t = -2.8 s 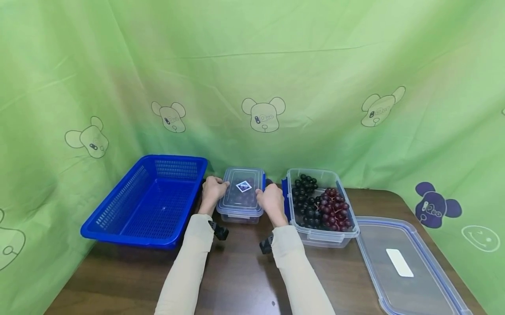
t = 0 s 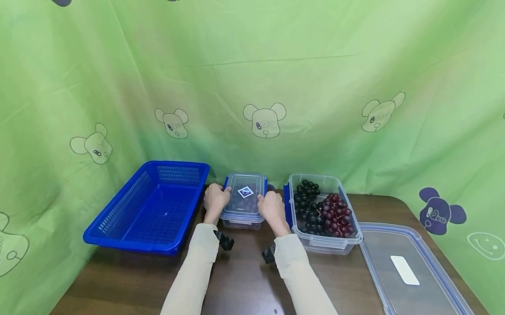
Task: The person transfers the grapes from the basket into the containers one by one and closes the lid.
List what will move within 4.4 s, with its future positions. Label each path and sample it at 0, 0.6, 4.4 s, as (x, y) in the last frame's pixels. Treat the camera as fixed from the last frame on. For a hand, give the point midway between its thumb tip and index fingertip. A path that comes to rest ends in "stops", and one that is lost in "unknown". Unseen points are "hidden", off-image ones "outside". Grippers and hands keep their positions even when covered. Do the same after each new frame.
large clear plastic lid with blue seal: (410, 270) (410, 270) (345, 198)
left hand: (241, 188) (316, 198) (322, 194)
right hand: (275, 196) (326, 175) unknown

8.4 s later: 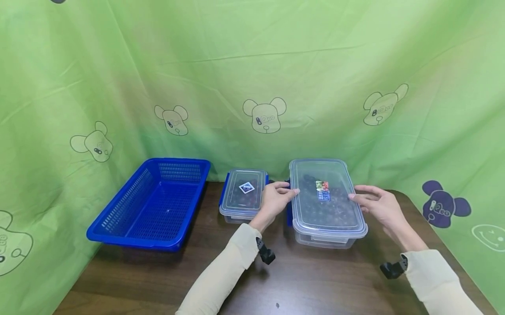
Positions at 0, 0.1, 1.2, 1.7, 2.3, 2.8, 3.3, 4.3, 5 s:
right hand: (364, 192) (365, 192) (362, 196) (362, 196) (363, 197) (363, 197) stops

